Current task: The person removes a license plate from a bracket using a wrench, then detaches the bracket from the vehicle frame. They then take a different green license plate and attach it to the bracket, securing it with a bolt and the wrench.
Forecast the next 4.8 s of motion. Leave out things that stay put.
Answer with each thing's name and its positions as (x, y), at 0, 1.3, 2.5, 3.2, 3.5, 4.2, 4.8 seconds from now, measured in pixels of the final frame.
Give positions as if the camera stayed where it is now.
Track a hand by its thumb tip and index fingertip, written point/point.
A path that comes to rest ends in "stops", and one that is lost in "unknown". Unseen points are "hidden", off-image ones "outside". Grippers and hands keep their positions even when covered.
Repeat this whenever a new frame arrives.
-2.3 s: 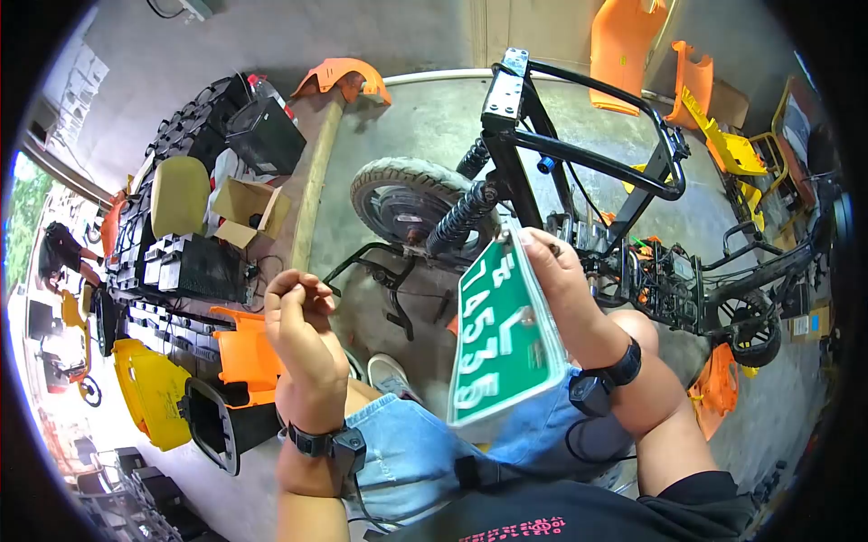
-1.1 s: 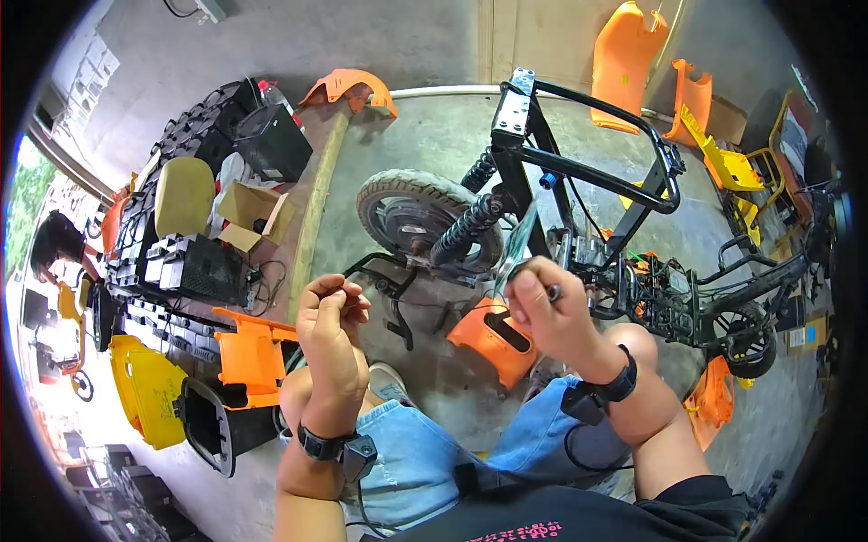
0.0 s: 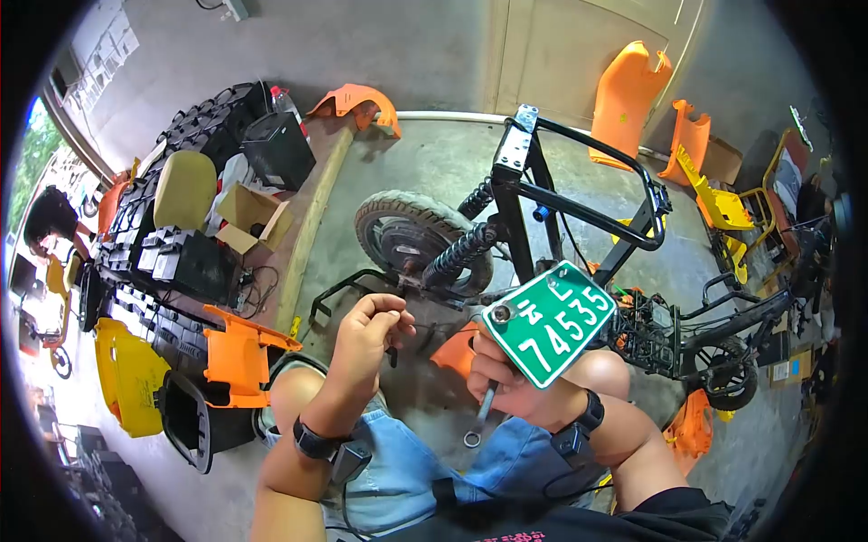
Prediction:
green license plate: (549, 322) (441, 353) (434, 352) (413, 388) (404, 394) (403, 396) (404, 385)
metal wrench: (483, 411) (461, 405) (485, 367) (462, 394) (473, 368) (456, 372) (452, 374)
left hand: (392, 312)/(402, 303) (379, 312)/(388, 302) (454, 392)/(457, 310) (449, 350)/(449, 319) (423, 315)/(436, 317) (425, 319)/(446, 331) (416, 304)/(437, 321)
right hand: (509, 324)/(513, 346) (453, 336)/(459, 362) (452, 369)/(459, 387) (453, 337)/(448, 363) (465, 316)/(450, 344) (480, 299)/(476, 320) (456, 325)/(443, 329)

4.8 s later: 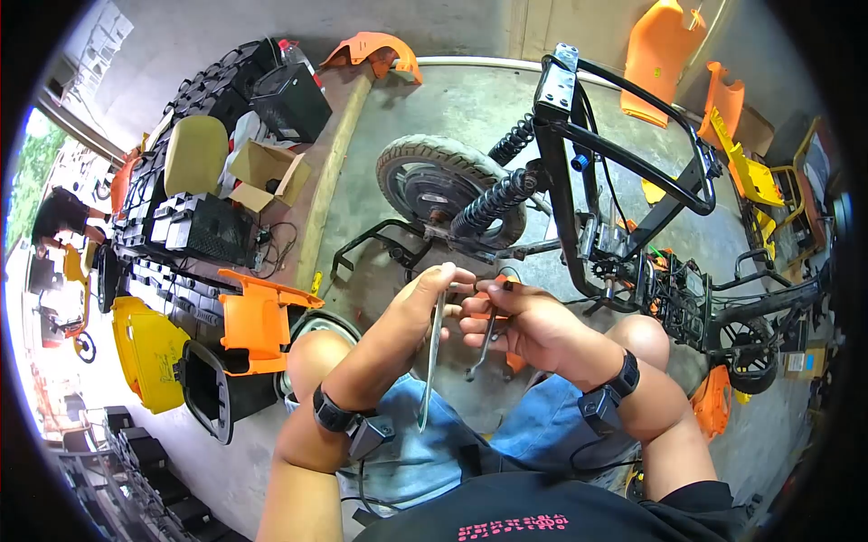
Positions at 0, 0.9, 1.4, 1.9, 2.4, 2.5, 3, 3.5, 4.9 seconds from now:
green license plate: (433, 355) (421, 343) (418, 334) (434, 362) (448, 369) (448, 370) (472, 360) (529, 219) (519, 233)
metal wrench: (486, 341) (497, 353) (486, 371) (509, 343) (510, 348) (510, 349) (505, 293) (534, 258) (527, 285)
black slotted metal bracket: hidden hidden hidden hidden hidden hidden hidden (440, 305) (350, 241)
left hand: (447, 263)/(470, 280) (420, 253)/(448, 270) (418, 246)/(448, 266) (457, 268)/(478, 278) (486, 291)/(492, 289) (485, 294)/(491, 289) (483, 293)/(486, 280) (448, 280)/(441, 284) (356, 291)/(368, 290)
right hand: (492, 285)/(476, 289) (480, 297)/(464, 316) (467, 314)/(457, 344) (489, 281)/(485, 310) (485, 293)/(478, 318) (484, 296)/(479, 322) (489, 298)/(486, 306) (526, 262)/(526, 273) (520, 252)/(521, 282)

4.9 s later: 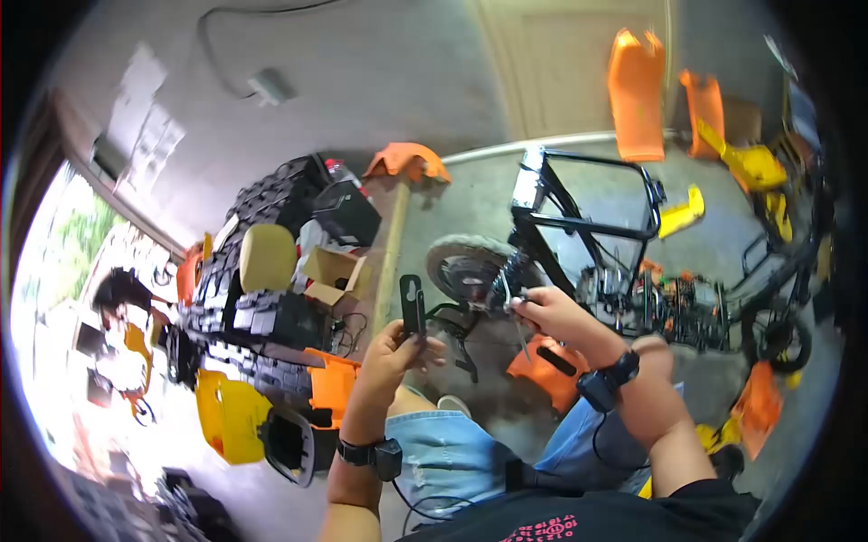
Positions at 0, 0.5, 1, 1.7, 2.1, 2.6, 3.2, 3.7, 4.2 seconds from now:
green license plate: (510, 291) (448, 329) (487, 245) (491, 273) (483, 277) (484, 281) (510, 293) (485, 249) (501, 270)
metal wrench: (521, 322) (471, 312) (495, 254) (494, 246) (484, 239) (482, 273) (510, 268) (538, 263) (529, 250)
black slotted metal bracket: (412, 308) (423, 321) (455, 278) (475, 244) (466, 240) (458, 253) (475, 254) (495, 252) (496, 255)
left hand: (417, 332)/(424, 333) (432, 350)/(436, 331) (450, 266)/(463, 266) (468, 232)/(482, 234) (461, 228)/(473, 228) (452, 246)/(465, 238) (471, 250)/(497, 245) (482, 278)/(464, 225) (489, 273)/(483, 248)
right hand: (512, 303)/(518, 321) (456, 316)/(470, 339) (486, 255)/(496, 275) (482, 248)/(491, 264) (473, 244)/(477, 261) (468, 280)/(473, 266) (505, 246)/(496, 253) (527, 232)/(519, 238) (510, 257)/(507, 256)

